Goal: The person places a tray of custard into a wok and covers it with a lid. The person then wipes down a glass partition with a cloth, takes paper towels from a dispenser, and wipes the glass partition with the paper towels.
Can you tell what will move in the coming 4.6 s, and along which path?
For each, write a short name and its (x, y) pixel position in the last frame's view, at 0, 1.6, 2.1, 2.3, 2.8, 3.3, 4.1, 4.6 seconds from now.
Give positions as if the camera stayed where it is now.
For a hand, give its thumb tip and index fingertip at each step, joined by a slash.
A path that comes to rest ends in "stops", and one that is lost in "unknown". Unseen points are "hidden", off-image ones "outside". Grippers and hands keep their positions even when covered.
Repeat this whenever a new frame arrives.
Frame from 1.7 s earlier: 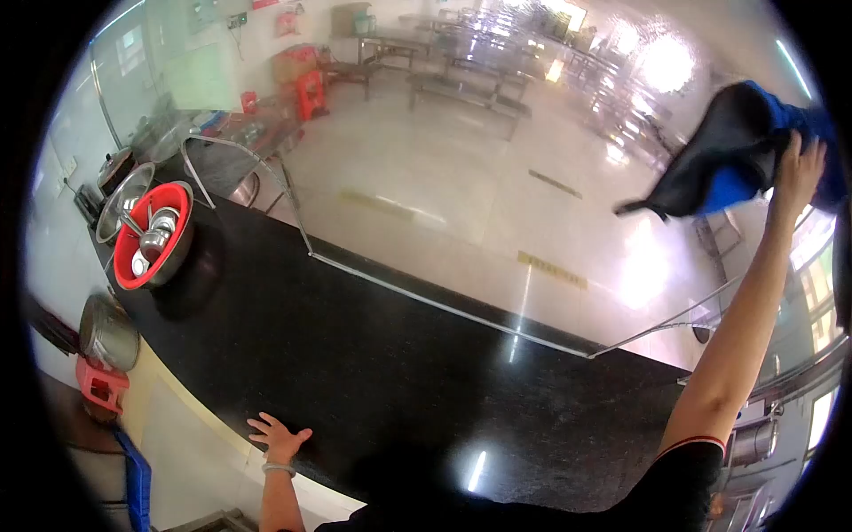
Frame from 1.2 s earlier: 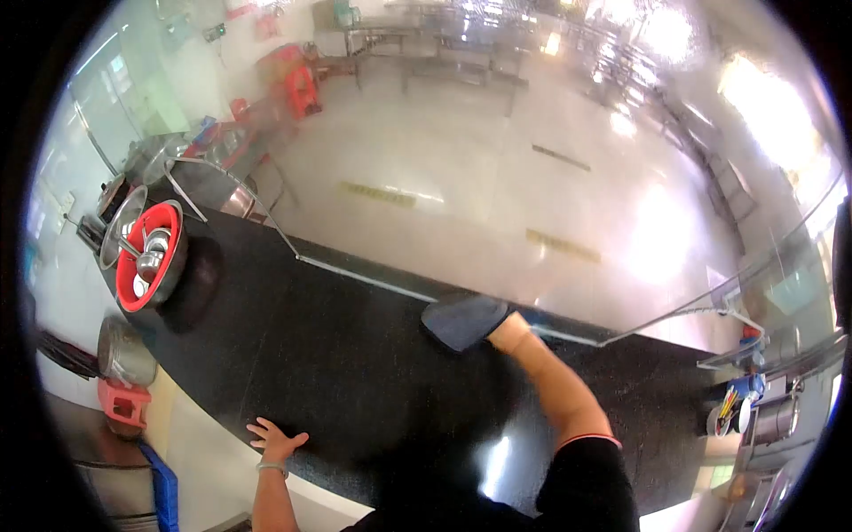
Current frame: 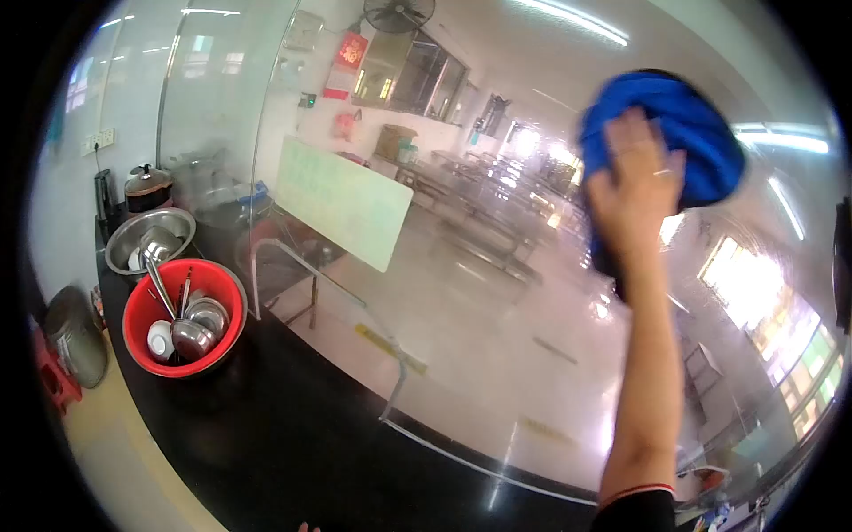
blue and dark grey cloth: (662, 144) hidden (360, 363) (366, 395) (397, 509) outside (662, 144) (263, 230)

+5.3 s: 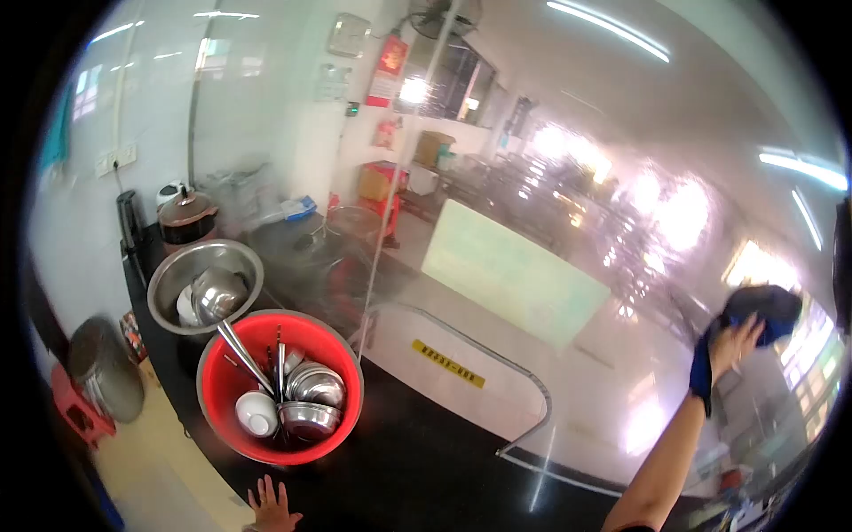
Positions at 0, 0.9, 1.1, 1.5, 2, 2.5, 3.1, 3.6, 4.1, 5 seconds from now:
blue and dark grey cloth: (752, 319) (327, 305) (326, 298) (610, 71) (299, 170) (309, 247) (538, 46) (265, 253) (354, 75) (248, 243)
left hand: (301, 516)/(279, 482) (211, 467)/(213, 453) (191, 450)/(192, 440) (183, 379)/(193, 377) (196, 372)/(198, 369) (205, 377)/(205, 370) (203, 378)/(203, 371) (168, 353)/(174, 349) (145, 287)/(147, 288) (155, 292)/(150, 286)
right hand: (739, 325)/(755, 310) (346, 320)/(339, 310) (342, 315)/(339, 305) (573, 67)/(601, 50) (305, 206)/(299, 189) (325, 265)/(319, 255) (509, 54)/(531, 39) (278, 264)/(275, 256) (352, 111)/(350, 90) (252, 255)/(252, 248)

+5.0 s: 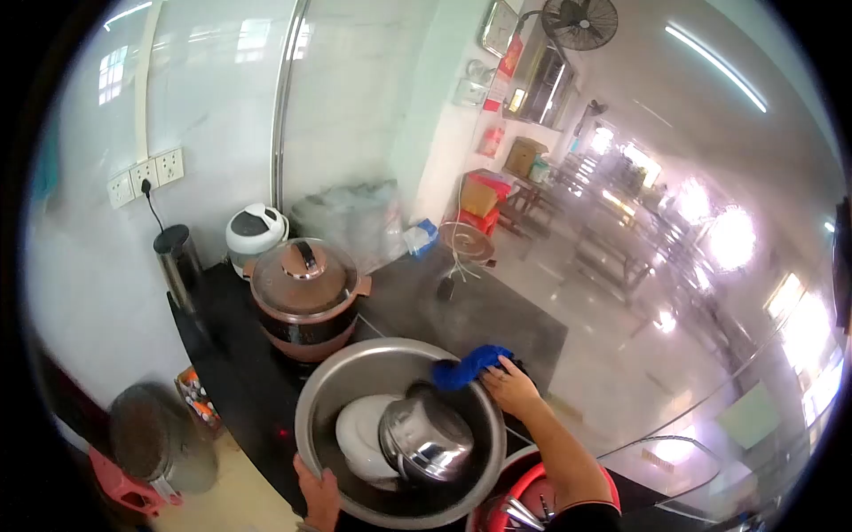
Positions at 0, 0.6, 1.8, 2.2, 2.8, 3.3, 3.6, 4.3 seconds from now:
blue and dark grey cloth: (474, 366) (761, 164) (758, 222) (543, 21) (416, 238) (607, 36) (352, 74) outside
left hand: (327, 470)/(300, 450) (310, 461)/(291, 446) (301, 451)/(293, 433) (264, 423)/(273, 401) (218, 407)/(219, 394) (231, 312)/(235, 304) (224, 307)/(229, 302) (222, 296)/(228, 297)
right hand: (494, 388)/(485, 374) (727, 133)/(737, 112) (719, 196)/(743, 190) (489, 65)/(485, 47) (425, 263)/(421, 249) (553, 26)/(568, 10) (344, 108)/(342, 90) (409, 11)/outside

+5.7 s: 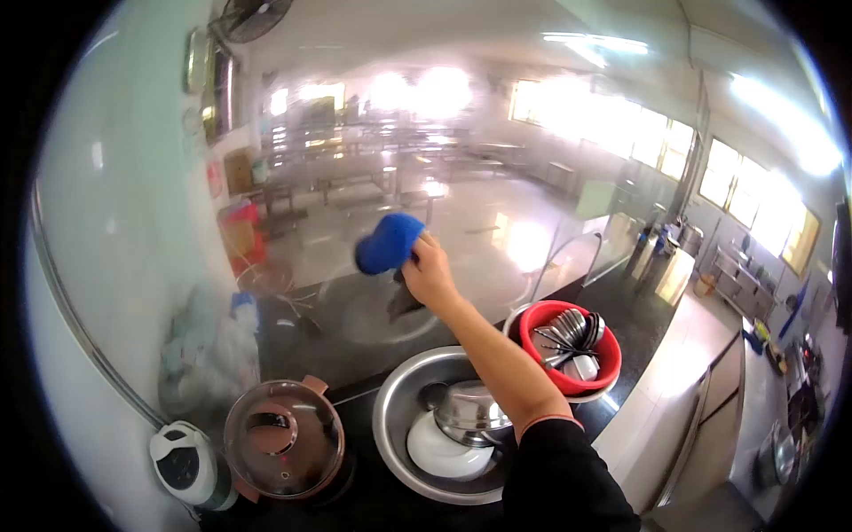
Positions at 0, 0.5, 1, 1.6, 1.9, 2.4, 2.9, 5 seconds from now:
blue and dark grey cloth: (391, 246) (462, 458) outside outside stops
left hand: outside/(317, 531) outside/(454, 522) outside unknown
right hand: (404, 255)/(393, 241) (522, 472)/(500, 464) outside outside outside outside outside outside

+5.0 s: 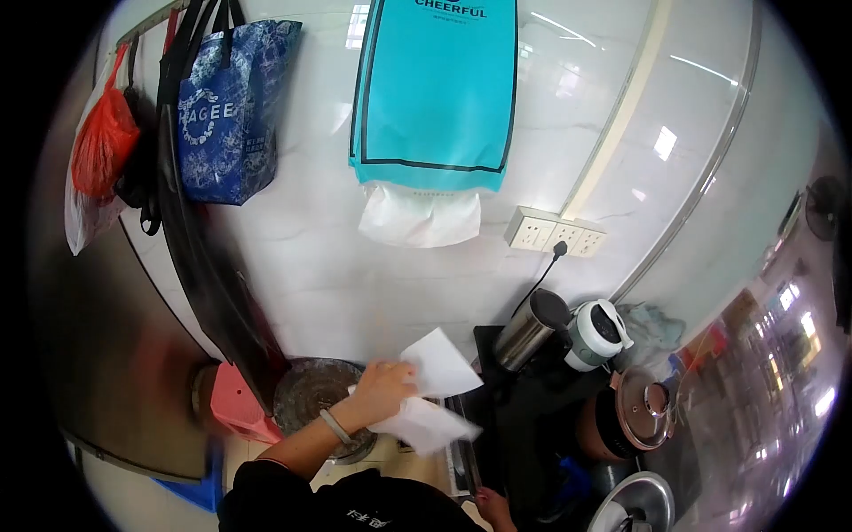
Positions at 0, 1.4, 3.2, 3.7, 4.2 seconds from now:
white paper towels: (426, 392) (625, 459) hidden hidden (659, 330)
left hand: (404, 393)/(410, 379) (634, 498)/(667, 459) unknown
right hand: (478, 495)/(479, 489) (633, 480)/(629, 466) unknown

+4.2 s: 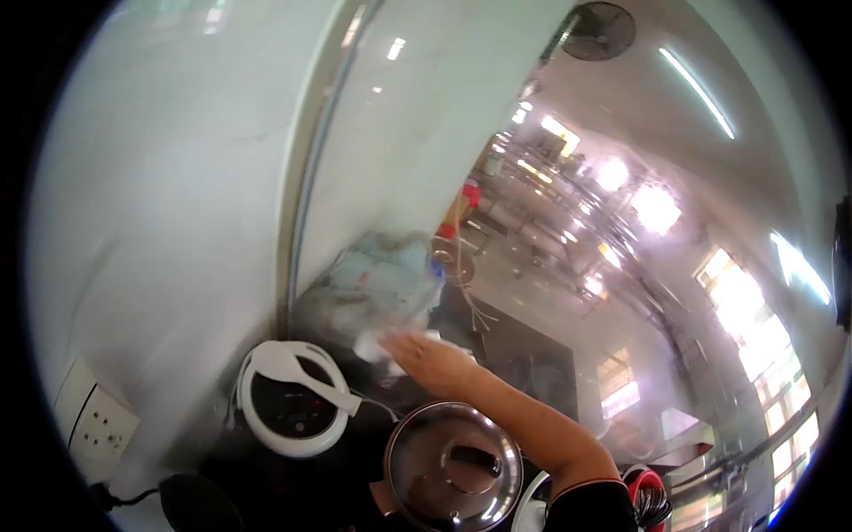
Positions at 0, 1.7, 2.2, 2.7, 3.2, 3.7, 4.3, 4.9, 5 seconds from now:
white paper towels: (393, 346) hidden hidden (675, 367) (740, 408) (774, 323) (815, 271) (734, 421) (715, 434)

